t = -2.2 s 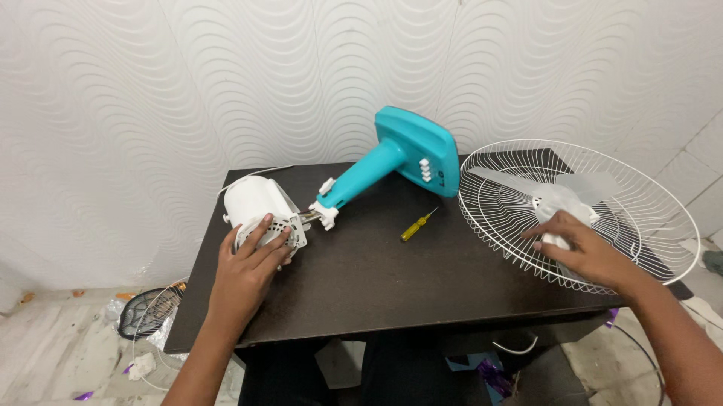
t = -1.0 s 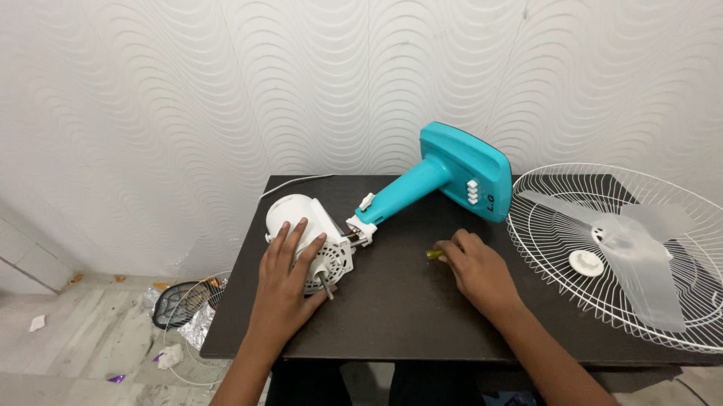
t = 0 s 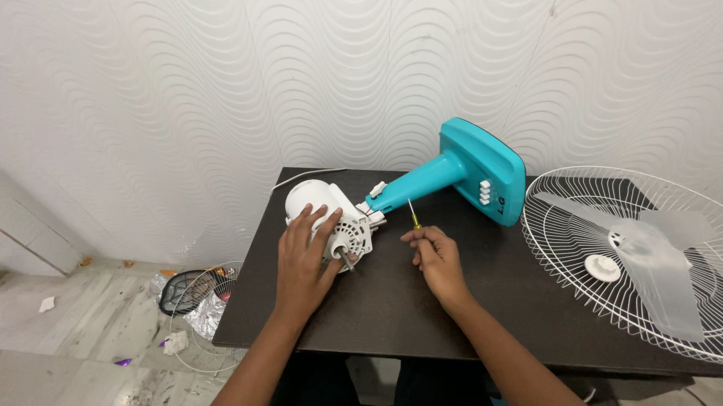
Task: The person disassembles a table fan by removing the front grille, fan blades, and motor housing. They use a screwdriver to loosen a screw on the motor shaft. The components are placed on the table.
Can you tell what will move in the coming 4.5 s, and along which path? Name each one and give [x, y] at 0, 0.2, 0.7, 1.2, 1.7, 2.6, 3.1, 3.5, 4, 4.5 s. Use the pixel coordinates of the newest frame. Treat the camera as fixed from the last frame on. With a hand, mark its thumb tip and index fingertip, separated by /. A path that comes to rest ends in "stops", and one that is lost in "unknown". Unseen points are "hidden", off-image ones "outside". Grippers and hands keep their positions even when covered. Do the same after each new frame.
yellow screwdriver: [417, 224] [415, 226] [411, 220] [400, 192] [408, 189] [382, 257] stops
left hand: [345, 260]/[337, 212] [337, 257]/[326, 209] [338, 256]/[326, 211] [336, 257]/[324, 217] [340, 255]/[326, 219] [350, 251]/[331, 210] [353, 254]/[332, 213] [356, 257]/[331, 216] stops
right hand: [421, 240]/[403, 240] [414, 241]/[402, 239] [399, 233]/[395, 229] [395, 219]/[387, 187] [399, 212]/[393, 185] [377, 258]/[374, 254] stops

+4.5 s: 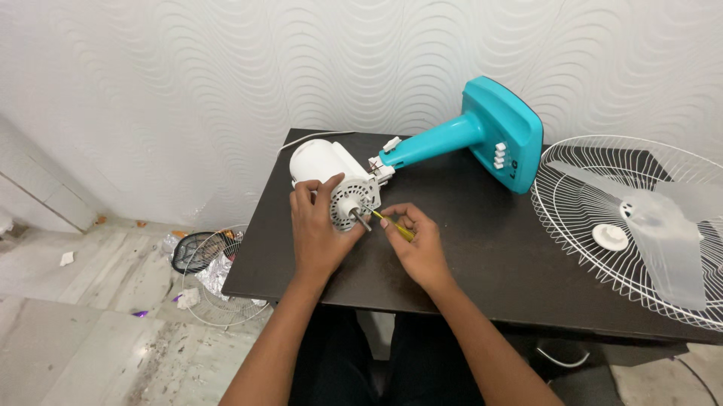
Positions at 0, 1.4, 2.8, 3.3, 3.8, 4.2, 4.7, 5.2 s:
yellow screwdriver: [391, 223] [396, 223] [390, 221] [382, 214] [377, 209] [379, 207] [380, 211] [381, 215]

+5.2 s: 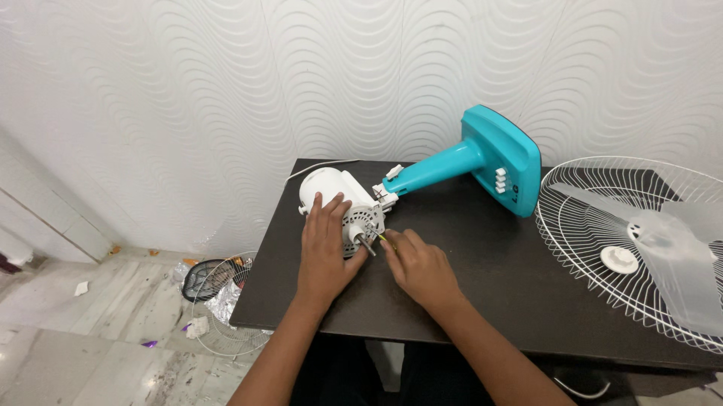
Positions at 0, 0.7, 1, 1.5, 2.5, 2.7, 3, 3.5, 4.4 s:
yellow screwdriver: [385, 240] [391, 245] [384, 239] [392, 244] [406, 242] stops
left hand: [365, 246]/[347, 203] [371, 253]/[346, 203] [376, 259]/[369, 239] [377, 252]/[362, 247] [399, 239]/[405, 244] [397, 236]/[402, 241] [395, 236]/[398, 243] [392, 238]/[404, 234] [396, 236]/[403, 240]
right hand: [383, 247]/[387, 235] [384, 249]/[386, 236] [385, 251]/[385, 236] [387, 250]/[388, 236] [409, 268]/[409, 226] [418, 248]/[419, 250] [417, 256]/[419, 243] stops

